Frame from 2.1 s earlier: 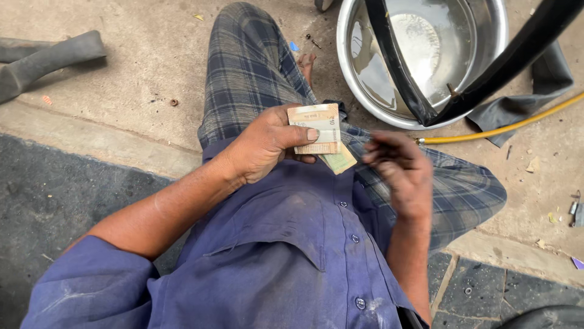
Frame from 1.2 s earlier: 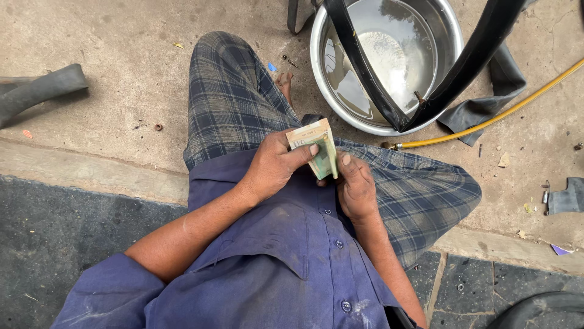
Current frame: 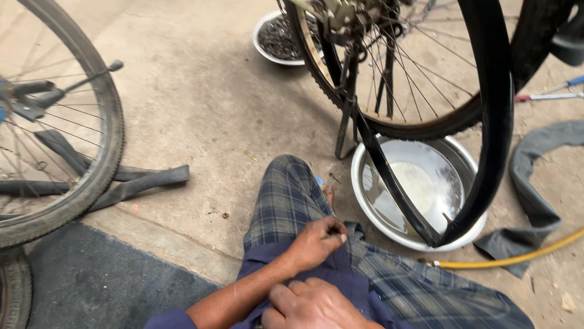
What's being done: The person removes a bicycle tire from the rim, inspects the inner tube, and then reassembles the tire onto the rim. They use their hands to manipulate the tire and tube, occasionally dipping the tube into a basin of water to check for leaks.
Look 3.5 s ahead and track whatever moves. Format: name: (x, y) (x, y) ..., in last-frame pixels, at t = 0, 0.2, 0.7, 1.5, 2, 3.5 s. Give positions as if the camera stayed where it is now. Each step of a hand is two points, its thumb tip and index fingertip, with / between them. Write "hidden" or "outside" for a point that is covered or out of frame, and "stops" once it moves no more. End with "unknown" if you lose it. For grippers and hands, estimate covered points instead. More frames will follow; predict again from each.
left hand: (344, 238)/(342, 233) (345, 234)/(344, 229) (343, 233)/(343, 229) (292, 198)/(285, 172) (287, 197)/(280, 173) (292, 203)/(285, 178)
right hand: (280, 324)/(288, 314) (282, 306)/(287, 300) (309, 292)/(306, 288) outside outside (510, 229)/(497, 227)

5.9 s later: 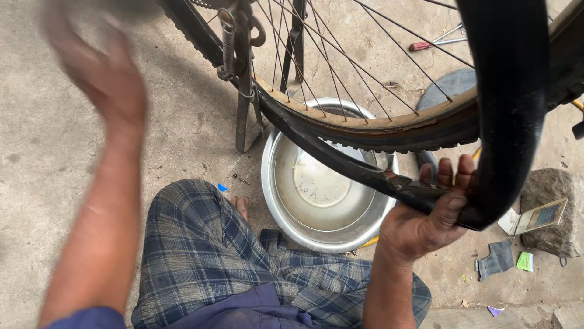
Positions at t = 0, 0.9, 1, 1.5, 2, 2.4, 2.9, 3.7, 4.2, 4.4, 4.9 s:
black inner tube: (506, 137) (444, 101) (427, 104) (531, 95) (446, 103) (445, 97) (500, 98) (416, 97) (450, 58) (444, 55) (412, 58)
bicycle rear wheel with knobby tire: (374, 64) (365, 53) (364, 55) (376, 64) (365, 58) (369, 59) (367, 62) (358, 59) (365, 57) (352, 57) (354, 54)
right hand: (461, 198)/(477, 170) (385, 142)/(402, 134) (364, 154)/(382, 141) (444, 145)/(478, 127) (415, 158)/(428, 144) (406, 140)/(436, 131) (448, 153)/(476, 136) (339, 207)/(348, 176) (372, 135)/(371, 132) (371, 156)/(371, 147) (365, 157)/(359, 136)

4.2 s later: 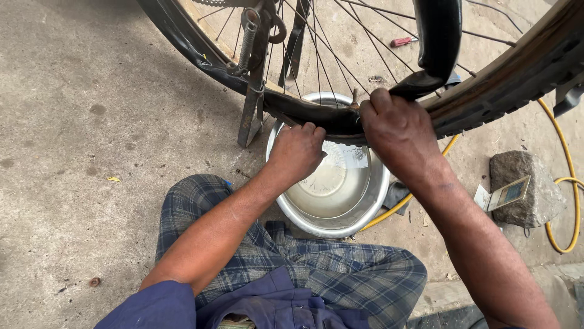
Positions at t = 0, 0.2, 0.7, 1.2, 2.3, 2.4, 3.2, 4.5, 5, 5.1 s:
black inner tube: (436, 50) (431, 48) (402, 51) (391, 55) (386, 123) (391, 121) (329, 21) (310, 11) (351, 51) (354, 53)
bicycle rear wheel with knobby tire: (365, 50) (354, 50) (354, 47) (352, 51) (351, 117) (349, 114) outside outside (306, 21) (309, 25)
left hand: (322, 155)/(315, 140) (325, 151)/(318, 139) (319, 149)/(314, 133) (316, 147)/(314, 130) (333, 164)/(348, 132) (332, 162)/(346, 135) (322, 139)/(330, 126) (314, 108)/(325, 118) (304, 114)/(327, 120) (304, 114)/(326, 120)
right hand: (373, 122)/(372, 118) (372, 141)/(371, 133) (366, 142)/(360, 123) (349, 149)/(364, 147) (352, 128)/(364, 127) (351, 136)/(366, 130) (343, 125)/(367, 121) (339, 121)/(351, 123) (343, 126)/(351, 126) (345, 126)/(350, 128)

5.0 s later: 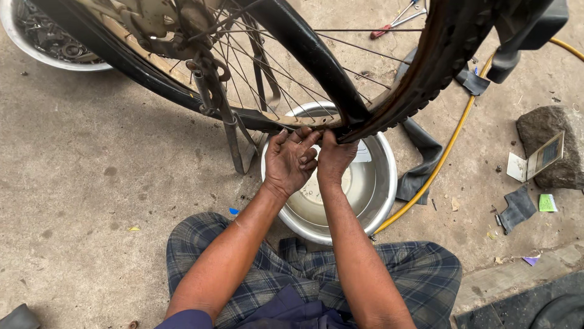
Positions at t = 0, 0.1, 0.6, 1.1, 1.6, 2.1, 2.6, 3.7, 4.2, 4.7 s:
black inner tube: (315, 59) (317, 61) (322, 56) (324, 57) (324, 54) (330, 63) (354, 125) (263, 25) stops
bicycle rear wheel with knobby tire: (265, 46) (268, 49) (279, 47) (288, 57) (285, 47) (290, 55) (329, 125) (280, 79) (260, 46) outside
left hand: (284, 131)/(307, 131) (284, 131)/(306, 131) (288, 125)/(308, 130) (296, 127)/(311, 134) (298, 120)/(312, 127) (303, 129)/(309, 131) (299, 130)/(303, 131) (331, 208)/(335, 196) (316, 157)/(315, 150) (314, 115)/(313, 113)
right hand: (329, 131)/(338, 129) (330, 131)/(337, 131) (328, 140)/(327, 138) (333, 133)/(330, 137) (327, 137)/(328, 133) (328, 139)/(331, 127) (322, 155)/(329, 146) (323, 210)/(321, 201) (346, 194)/(337, 192) (424, 208)/(422, 205)

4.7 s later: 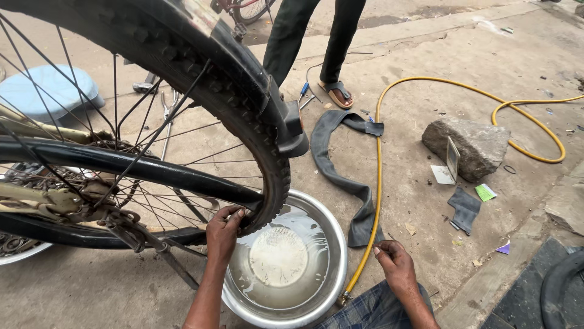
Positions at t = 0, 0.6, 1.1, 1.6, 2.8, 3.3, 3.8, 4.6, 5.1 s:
black inner tube: (155, 171) (155, 171) (155, 171) (155, 171) (155, 171) (155, 171) (155, 171) (207, 179) (200, 172)
bicycle rear wheel with knobby tire: (146, 146) (140, 147) (140, 151) (167, 160) (192, 189) (190, 183) (191, 180) (187, 178) (171, 171)
left hand: (242, 211)/(242, 209) (242, 210)/(241, 209) (243, 210)/(243, 207) (242, 213)/(239, 210) (246, 213)/(243, 214) (243, 216)/(243, 207) (243, 217)/(240, 204) (244, 229)/(241, 221) (239, 240)/(240, 232)
right hand: (376, 247)/(375, 245) (375, 133)/(370, 133) (398, 16)/(345, 14) (419, 133)/(363, 112) outside unknown

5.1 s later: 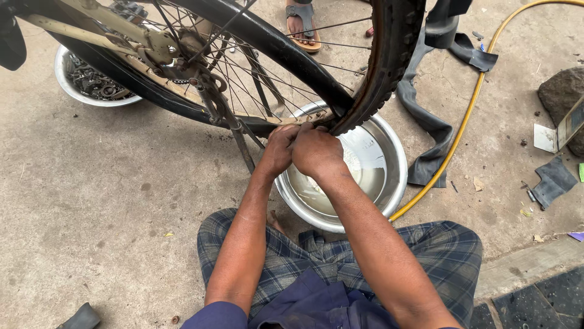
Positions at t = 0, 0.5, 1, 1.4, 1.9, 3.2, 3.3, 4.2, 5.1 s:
black inner tube: (287, 55) (287, 57) (282, 59) (305, 96) (308, 97) (312, 70) (304, 62) outside outside
bicycle rear wheel with knobby tire: (251, 50) (258, 52) (262, 58) (307, 78) (313, 77) (281, 70) (280, 63) (263, 9) outside
left hand: (304, 141)/(306, 134) (298, 127)/(304, 123) (305, 121)/(311, 113) (304, 124)/(305, 114) (303, 113)/(303, 117) (280, 139)/(281, 129) (283, 140)/(283, 134) (305, 130)/(301, 113) (168, 126)/(170, 122)
right hand: (302, 146)/(312, 135) (295, 134)/(297, 122) (304, 145)/(310, 129) (297, 152)/(318, 132) (298, 147)/(323, 124) (293, 147)/(293, 132) (295, 145)/(294, 136) (343, 122)/(341, 118) (350, 108)/(348, 101)

